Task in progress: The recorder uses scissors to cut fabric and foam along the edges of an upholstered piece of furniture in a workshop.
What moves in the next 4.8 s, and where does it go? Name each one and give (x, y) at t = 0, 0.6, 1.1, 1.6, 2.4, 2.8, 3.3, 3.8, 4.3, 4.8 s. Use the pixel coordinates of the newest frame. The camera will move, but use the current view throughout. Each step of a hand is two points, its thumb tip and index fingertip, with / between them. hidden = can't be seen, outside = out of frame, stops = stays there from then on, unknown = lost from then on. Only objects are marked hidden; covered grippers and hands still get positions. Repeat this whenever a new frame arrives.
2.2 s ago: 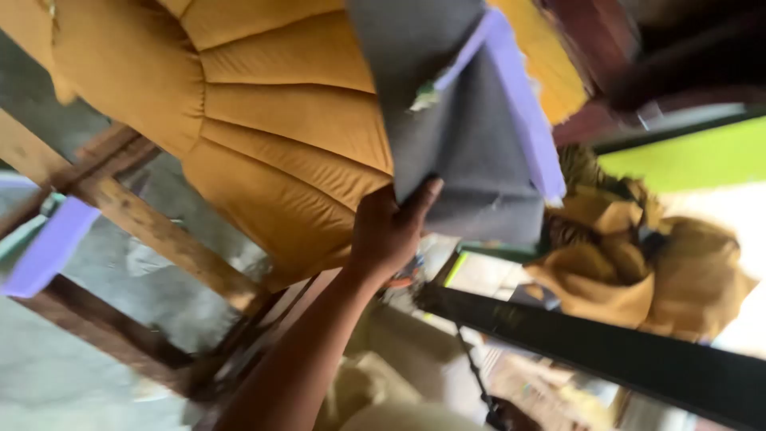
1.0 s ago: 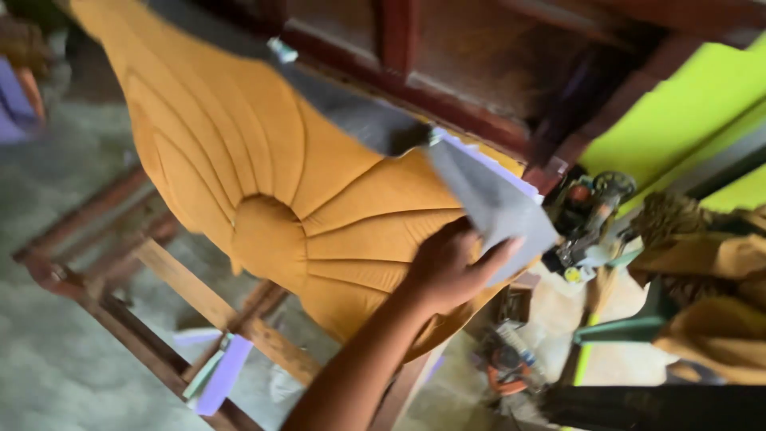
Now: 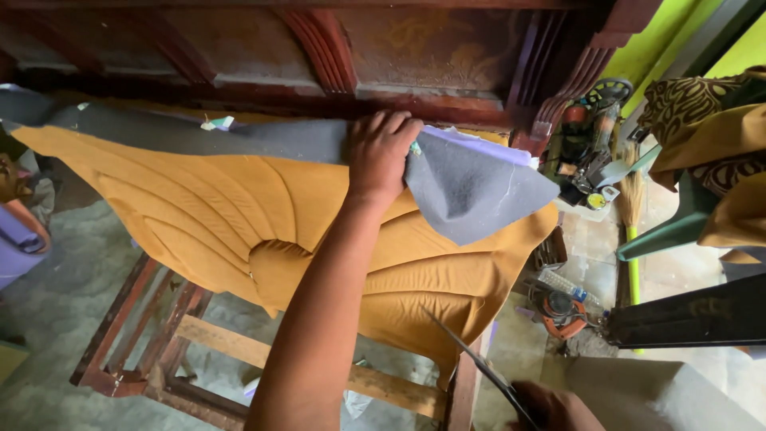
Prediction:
large black-handled scissors: (488, 371) (448, 328) (425, 291) (423, 288) (426, 290) (428, 268) (432, 266) (436, 264) (469, 265) (511, 247)
left hand: (406, 141)/(419, 124) (413, 182)/(431, 172) (415, 207)/(420, 195) (406, 214)/(419, 204) (413, 216)/(420, 204) (413, 221)/(421, 210) (411, 223)/(422, 209) (410, 224)/(419, 214) (391, 223)/(404, 215) (382, 226)/(392, 218)
right hand: (504, 419)/(508, 388) (467, 354)/(427, 368) (440, 324)/(393, 337) (420, 327)/(394, 338) (410, 332)/(398, 339) (424, 288)/(397, 313) (415, 301)/(411, 329) (420, 300)/(423, 334) (484, 295)/(480, 320) (530, 283)/(536, 292)

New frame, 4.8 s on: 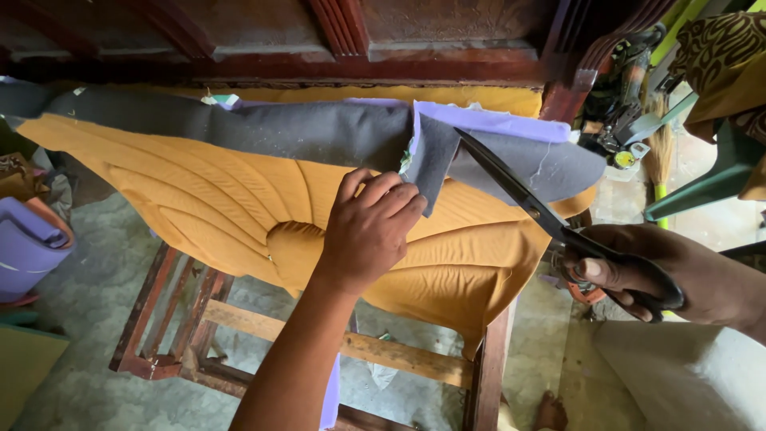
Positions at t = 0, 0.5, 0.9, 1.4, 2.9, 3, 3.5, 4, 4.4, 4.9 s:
large black-handled scissors: (551, 223) (541, 226) (514, 242) (458, 248) (505, 249) (508, 245) (523, 235) (519, 235) (498, 263) (473, 250)
left hand: (407, 211)/(418, 201) (396, 213)/(411, 201) (392, 207)/(406, 197) (400, 213)/(415, 201) (389, 213)/(400, 202) (389, 214)/(401, 203) (387, 216)/(400, 204) (386, 217)/(399, 206) (389, 212)/(399, 200) (394, 216)/(404, 204)
right hand: (576, 262)/(580, 270) (568, 264)/(568, 270) (540, 288)/(526, 300) (453, 283)/(429, 300) (522, 290)/(510, 300) (530, 283)/(520, 291) (540, 276)/(541, 274) (531, 279)/(538, 278) (530, 309)/(517, 326) (481, 289)/(456, 297)

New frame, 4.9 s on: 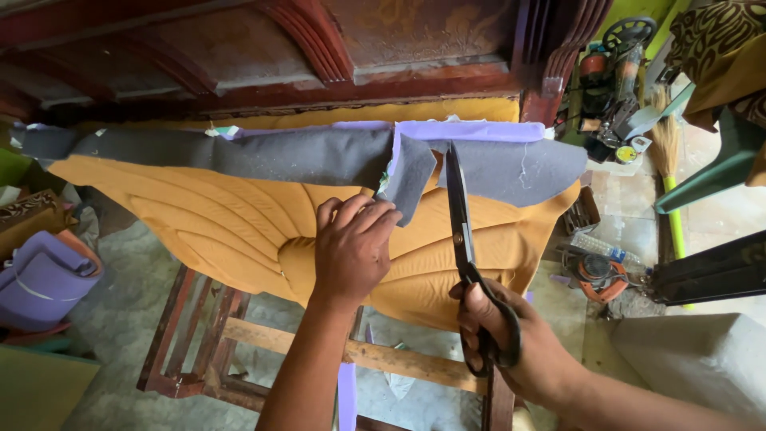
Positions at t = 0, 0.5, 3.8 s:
large black-handled scissors: (464, 254) (453, 252) outside
mustard pleated upholstery cover with grey backing: (306, 220) (307, 221) (318, 236)
left hand: (387, 225)/(396, 214) (388, 225)/(397, 214) outside
right hand: (473, 291)/(452, 301) (449, 290)/(443, 309) outside

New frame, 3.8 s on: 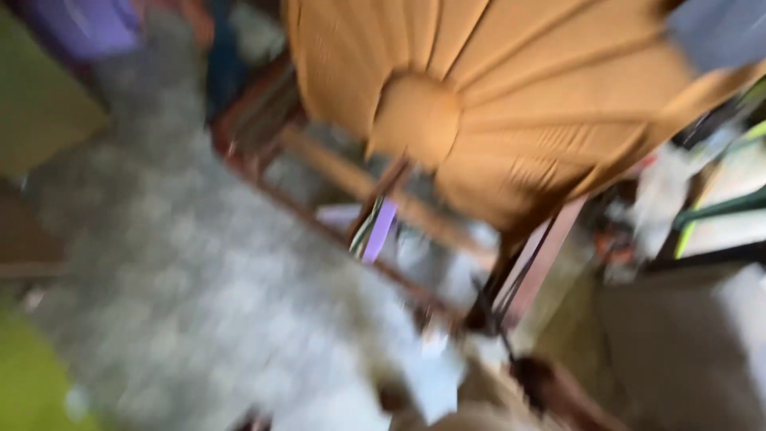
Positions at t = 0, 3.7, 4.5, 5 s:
large black-handled scissors: (503, 335) (480, 123) (516, 30) (517, 28)
mustard pleated upholstery cover with grey backing: (479, 84) outside (426, 1) (424, 4)
left hand: (264, 418)/(254, 406) outside outside outside
right hand: (515, 371)/(513, 372) (438, 154)/(439, 152) (502, 46)/(487, 71) (497, 40)/(486, 84)

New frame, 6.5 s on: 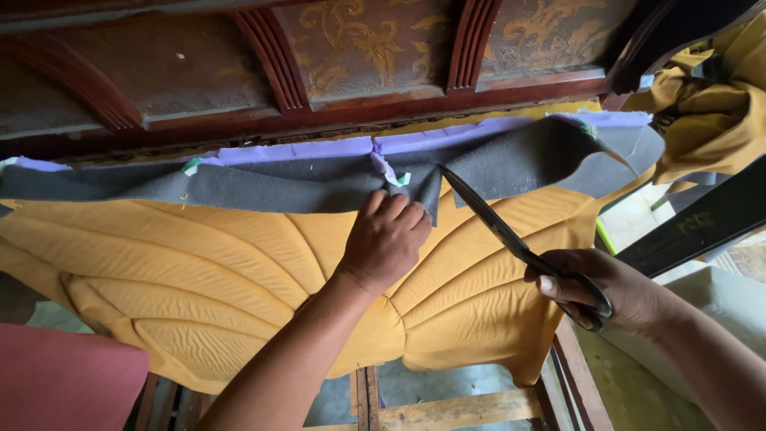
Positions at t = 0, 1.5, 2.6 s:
large black-handled scissors: (515, 245) (452, 273) (439, 282)
mustard pleated upholstery cover with grey backing: (329, 251) (309, 260) (298, 261)
left hand: (424, 225)/(420, 227) (409, 238)/(409, 238) (398, 240)/(398, 244)
right hand: (534, 278)/(530, 283) (435, 301)/(444, 322) (419, 311)/(429, 330)

